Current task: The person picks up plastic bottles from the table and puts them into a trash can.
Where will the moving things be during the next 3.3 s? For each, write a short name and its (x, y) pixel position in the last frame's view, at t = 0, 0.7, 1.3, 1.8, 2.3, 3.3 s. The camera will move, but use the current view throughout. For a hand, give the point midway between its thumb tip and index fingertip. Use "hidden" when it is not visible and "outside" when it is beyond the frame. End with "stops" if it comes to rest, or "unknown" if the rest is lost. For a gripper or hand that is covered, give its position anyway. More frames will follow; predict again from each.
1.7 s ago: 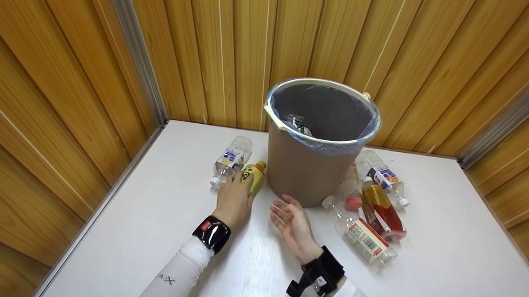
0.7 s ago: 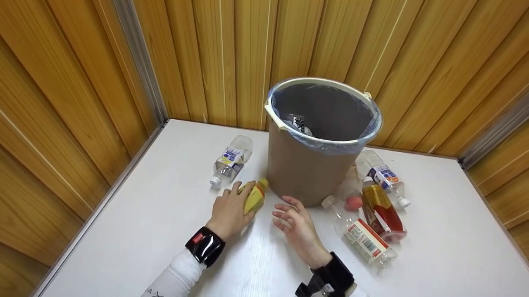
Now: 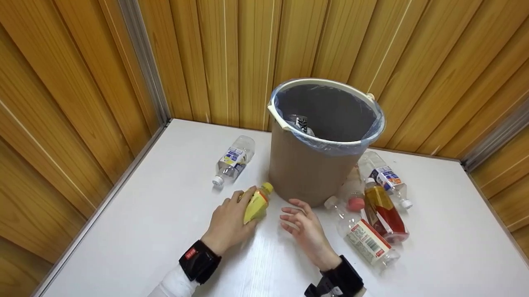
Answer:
yellow-label bottle with yellow cap: (255, 206) (278, 205) (293, 206) (295, 218) (296, 222) (337, 167)
left hand: (261, 205) (281, 196) (284, 197) (281, 206) (277, 208) (290, 142)
right hand: (295, 211) (305, 203) (309, 203) (304, 210) (302, 215) (354, 154)

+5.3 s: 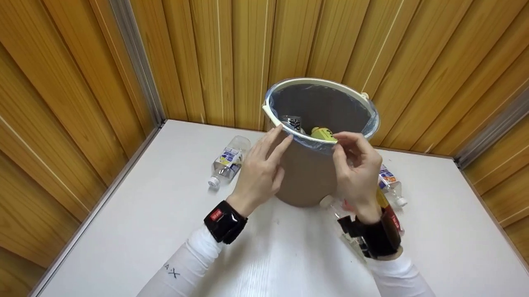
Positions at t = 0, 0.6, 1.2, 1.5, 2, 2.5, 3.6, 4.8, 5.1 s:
clear bottle with blue, white and yellow label: (229, 161) (229, 161) (232, 156) (234, 156) (233, 159) (237, 186) (247, 196) (265, 194) (276, 197)
left hand: (289, 153) (259, 189) (245, 176) (241, 164) (236, 168) (236, 196) (249, 197) (266, 186) (273, 186)
right hand: (339, 144) (299, 191) (289, 204) (290, 206) (288, 207) (290, 207) (294, 205) (302, 196) (307, 189)

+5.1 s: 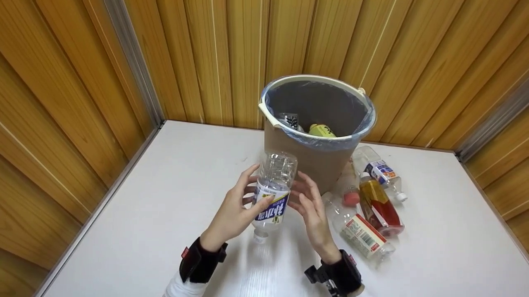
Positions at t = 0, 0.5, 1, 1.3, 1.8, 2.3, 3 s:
clear bottle with blue, white and yellow label: (273, 195) (283, 198) (289, 201) (287, 204) (286, 206) (290, 203) (324, 159)
left hand: (270, 183) (281, 189) (285, 191) (281, 189) (275, 188) (264, 171) (280, 134)
right hand: (304, 186) (307, 189) (306, 192) (299, 196) (294, 200) (300, 197) (344, 142)

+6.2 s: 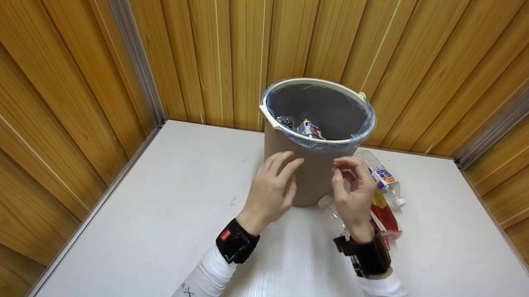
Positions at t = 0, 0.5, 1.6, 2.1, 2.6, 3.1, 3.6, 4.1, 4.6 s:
clear bottle with cream and red label: (337, 215) (337, 215) (351, 230) (345, 235) (321, 235) (309, 232) (314, 221) (314, 214) (320, 205)

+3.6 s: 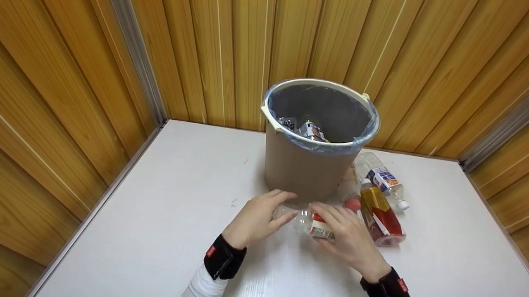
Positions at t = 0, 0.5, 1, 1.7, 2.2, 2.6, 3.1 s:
clear bottle with cream and red label: (316, 224) (315, 217) (321, 208) (328, 185) (334, 185) (335, 193) (354, 182)
left hand: (301, 207) (309, 215) (312, 212) (315, 197) (323, 204) (322, 201) (313, 186)
right hand: (316, 225) (318, 221) (328, 213) (364, 196) (355, 196) (351, 194) (373, 179)

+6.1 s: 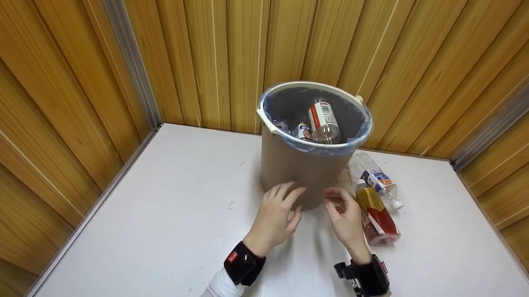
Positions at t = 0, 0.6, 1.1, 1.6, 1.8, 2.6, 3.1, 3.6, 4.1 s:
gold and red bottle with white cap: (375, 213) (375, 213) (375, 213) (372, 213) (372, 213) (372, 209) (380, 203) (349, 218) (319, 220)

